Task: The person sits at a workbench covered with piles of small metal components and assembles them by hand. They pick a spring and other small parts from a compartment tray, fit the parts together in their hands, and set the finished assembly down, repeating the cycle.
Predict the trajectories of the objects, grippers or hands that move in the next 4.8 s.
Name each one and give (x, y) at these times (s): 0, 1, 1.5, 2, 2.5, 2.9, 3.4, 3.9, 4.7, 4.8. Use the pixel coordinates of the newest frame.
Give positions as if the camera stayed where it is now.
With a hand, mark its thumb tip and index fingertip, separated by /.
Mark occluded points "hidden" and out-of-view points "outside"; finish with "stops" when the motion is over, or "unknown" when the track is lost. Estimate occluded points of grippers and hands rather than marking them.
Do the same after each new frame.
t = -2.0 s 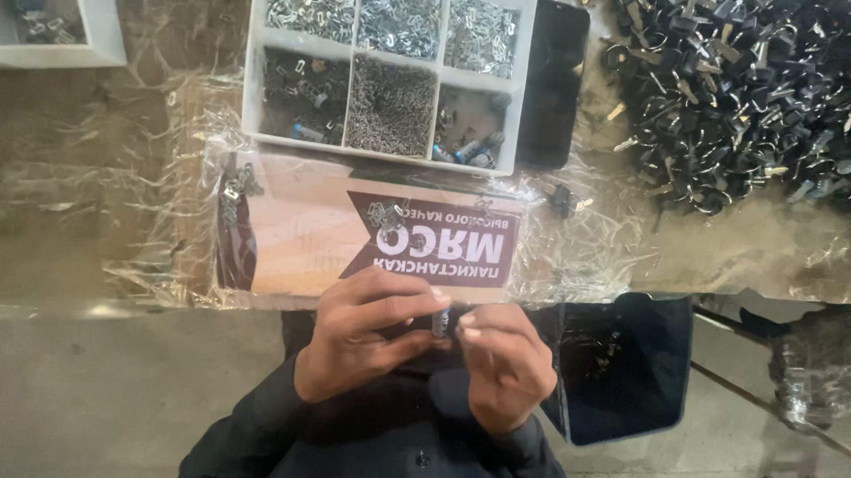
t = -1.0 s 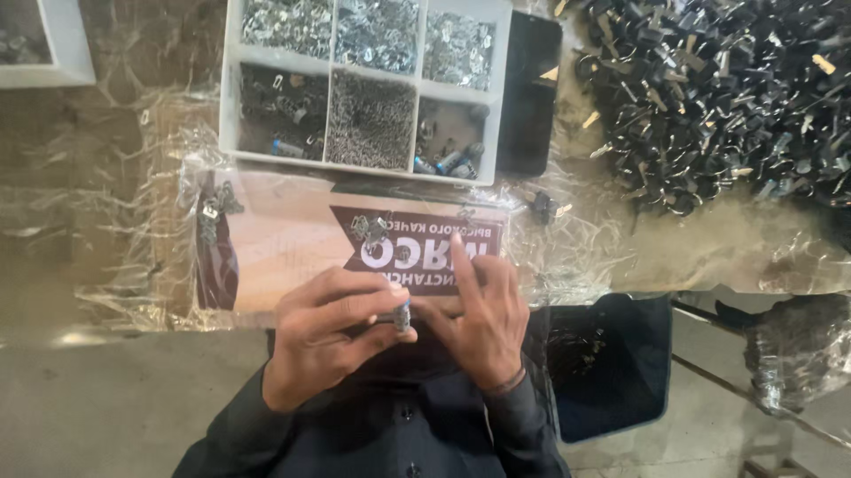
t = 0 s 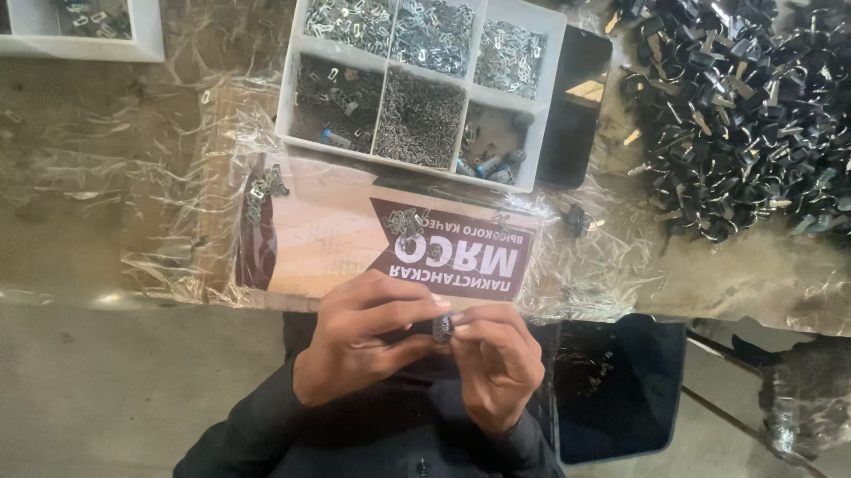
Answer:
metal lock cylinder with blue tip: (441, 327) (285, 307) (347, 300) (388, 319) (396, 307) (417, 302) (442, 296) (429, 300) (424, 314) hidden
black-headed keys on a ring: (576, 219) (576, 219) (576, 219) (576, 219) (576, 219) (576, 219) (507, 302) (481, 304) (461, 297) hidden
left hand: (437, 346)/(441, 305) (309, 327)/(269, 291) (361, 315)/(334, 278) (396, 336)/(379, 293) (398, 326)/(390, 285) (403, 312)/(417, 291) (427, 306)/(437, 284) (420, 309)/(429, 286) (377, 300)/(361, 280) (353, 291)/(333, 271)
right hand: (456, 332)/(461, 327) (321, 271)/(330, 221) (400, 317)/(398, 308) (407, 329)/(408, 318) (436, 312)/(450, 268) (545, 259)/(569, 242) (503, 306)/(508, 290) (478, 310)/(484, 293) (464, 301)/(458, 285) (503, 166)/(489, 192)

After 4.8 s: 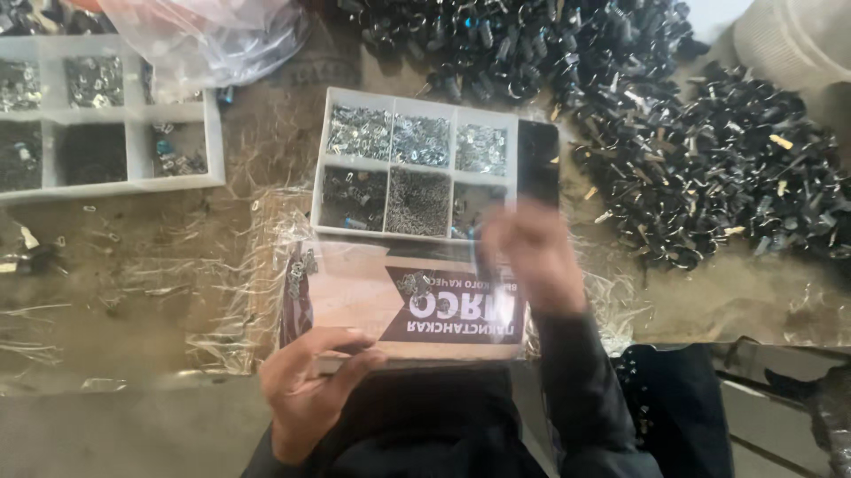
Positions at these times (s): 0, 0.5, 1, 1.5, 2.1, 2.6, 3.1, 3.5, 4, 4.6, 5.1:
black-headed keys on a ring: hidden hidden hidden hidden (492, 330) (535, 319) (553, 292) (568, 269) stops
metal lock cylinder with blue tip: hidden hidden hidden hidden hidden hidden hidden hidden (521, 291) (476, 270) (417, 219)
left hand: (377, 350)/(359, 334) (371, 336)/(358, 312) (391, 335)/(378, 314) (420, 337)/(409, 310) (470, 331)/(474, 315) (441, 331)/(445, 318) (393, 210)/(406, 197) (485, 232)/(483, 216) (497, 315)/(509, 290) (469, 296)/(455, 275) (421, 233)/(415, 194)
right hand: (489, 229)/(482, 251) (568, 188)/(589, 167) (587, 104)/(595, 99) (584, 105)/(592, 104) (488, 349)/(491, 320) (522, 322)/(522, 309) (554, 260)/(558, 254) (573, 303)/(568, 298) (522, 298)/(521, 279) (477, 273)/(478, 244) (447, 207)/(450, 186)

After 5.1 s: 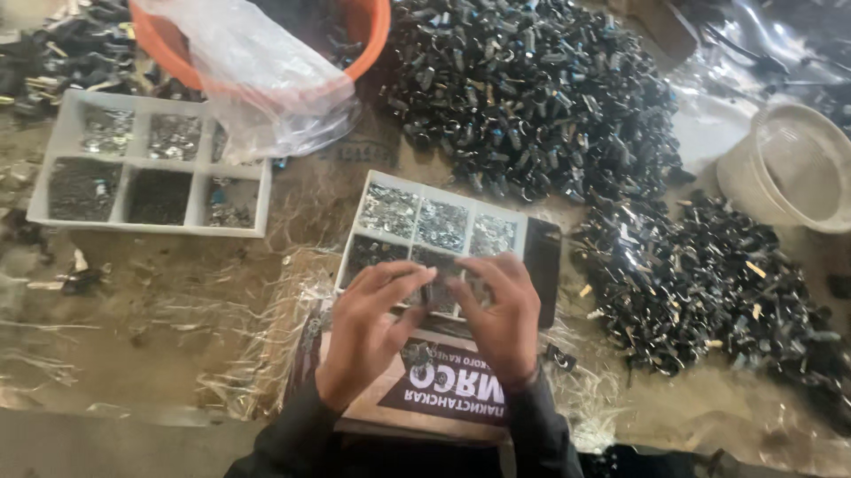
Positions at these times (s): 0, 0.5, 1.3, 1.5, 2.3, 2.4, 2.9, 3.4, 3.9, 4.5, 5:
right hand: (455, 283)/(461, 265) (452, 285)/(452, 282) (455, 293)/(453, 291) (453, 298)/(451, 295) (447, 298)/(448, 294) (449, 292)/(453, 290) (454, 276)/(459, 272) (444, 294)/(445, 291) (443, 275)/(449, 272) (445, 286)/(445, 281) (442, 286)/(446, 278)

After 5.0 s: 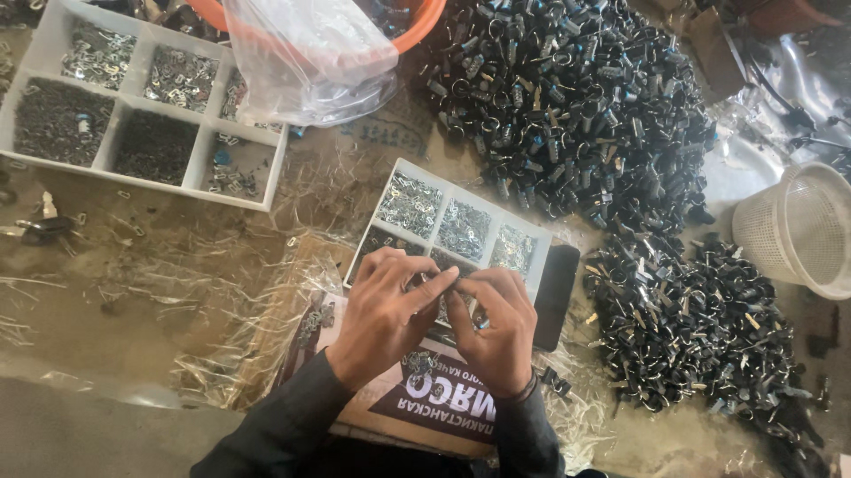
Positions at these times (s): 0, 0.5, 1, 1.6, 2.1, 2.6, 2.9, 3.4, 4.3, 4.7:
metal lock cylinder with blue tip: hidden hidden hidden (439, 283) (439, 285) (439, 286) (438, 286) (441, 287) (420, 296) (426, 411)
left hand: (433, 300)/(452, 272) (431, 301)/(448, 269) (433, 301)/(451, 270) (438, 301)/(442, 261) (435, 294)/(440, 265) (436, 303)/(447, 271) (435, 300)/(441, 265) (435, 294)/(442, 267) (424, 310)/(422, 277) (418, 422)/(430, 392)
right hand: (452, 293)/(458, 286) (455, 292)/(460, 290) (451, 294)/(457, 288) (460, 277)/(466, 266) (450, 297)/(452, 284) (459, 284)/(466, 275) (460, 277)/(465, 269) (452, 296)/(453, 284) (434, 356)/(439, 339) (445, 418)/(451, 400)

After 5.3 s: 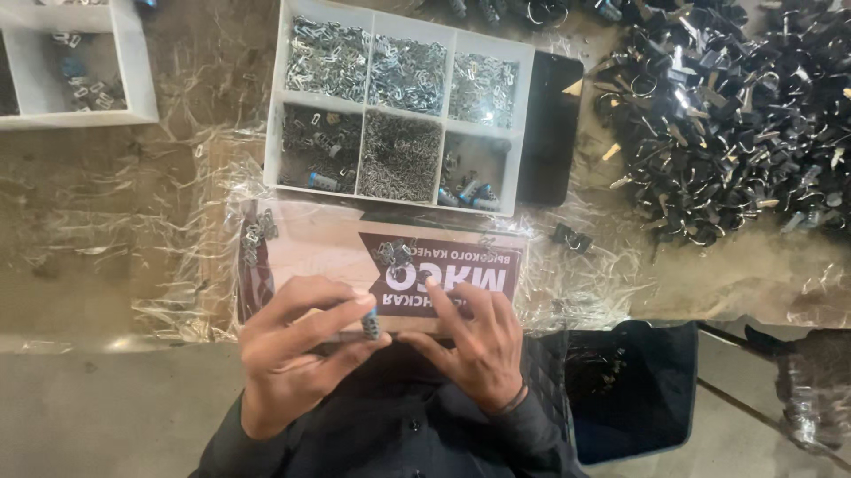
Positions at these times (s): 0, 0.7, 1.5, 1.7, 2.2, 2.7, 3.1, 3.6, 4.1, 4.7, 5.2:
metal lock cylinder with blue tip: (370, 323) (418, 348) (444, 355) (437, 360) (436, 353) (450, 358) (451, 365) (428, 349) (432, 350) (441, 356) (390, 362)
left hand: (377, 337)/(363, 299) (421, 365)/(420, 322) (441, 374)/(437, 341) (436, 378)/(433, 342) (436, 373)/(437, 336) (443, 379)/(449, 341) (444, 384)/(448, 346) (427, 365)/(421, 336) (423, 369)/(425, 332) (434, 370)/(436, 338) (398, 379)/(381, 348)
right hand: (415, 336)/(436, 287) (459, 345)/(463, 332) (454, 363)/(454, 335) (462, 325)/(473, 299) (457, 341)/(465, 322) (474, 365)/(484, 366) (465, 354)/(472, 357) (439, 344)/(453, 301) (449, 374)/(450, 360) (456, 353)/(456, 349) (419, 346)/(424, 325)

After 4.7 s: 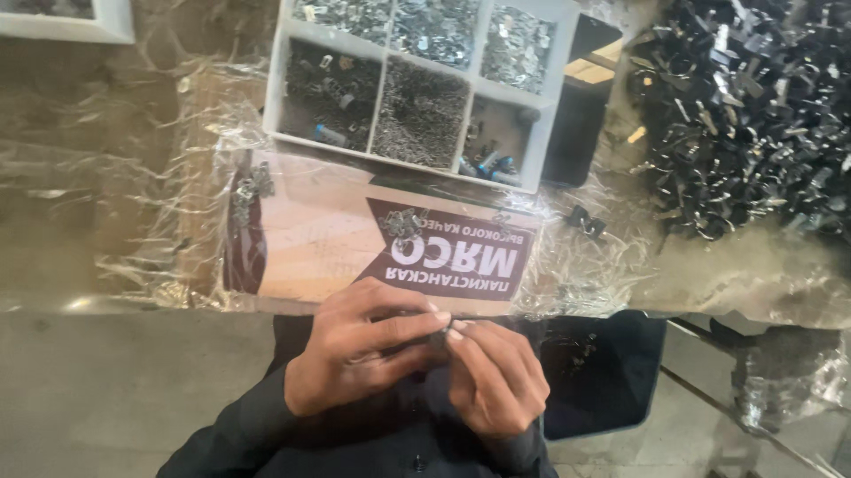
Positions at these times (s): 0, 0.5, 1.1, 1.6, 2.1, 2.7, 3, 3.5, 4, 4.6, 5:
metal lock cylinder with blue tip: (443, 336) (389, 339) (301, 318) (353, 315) (390, 323) (393, 336) (306, 324) (273, 306) (372, 319) (418, 332) (423, 330)
left hand: (432, 349)/(440, 317) (395, 356)/(381, 324) (321, 335)/(280, 301) (365, 333)/(342, 297) (395, 345)/(387, 301) (397, 348)/(381, 315) (331, 343)/(301, 301) (296, 324)/(254, 284) (374, 336)/(365, 295) (416, 348)/(410, 312) (422, 345)/(418, 315)
right hand: (456, 332)/(458, 329) (415, 323)/(421, 301) (335, 300)/(335, 250) (412, 317)/(408, 306) (441, 310)/(448, 305) (408, 341)/(415, 319) (354, 299)/(362, 275) (332, 296)/(320, 246) (396, 356)/(396, 343) (444, 339)/(448, 333) (433, 343)/(439, 328)

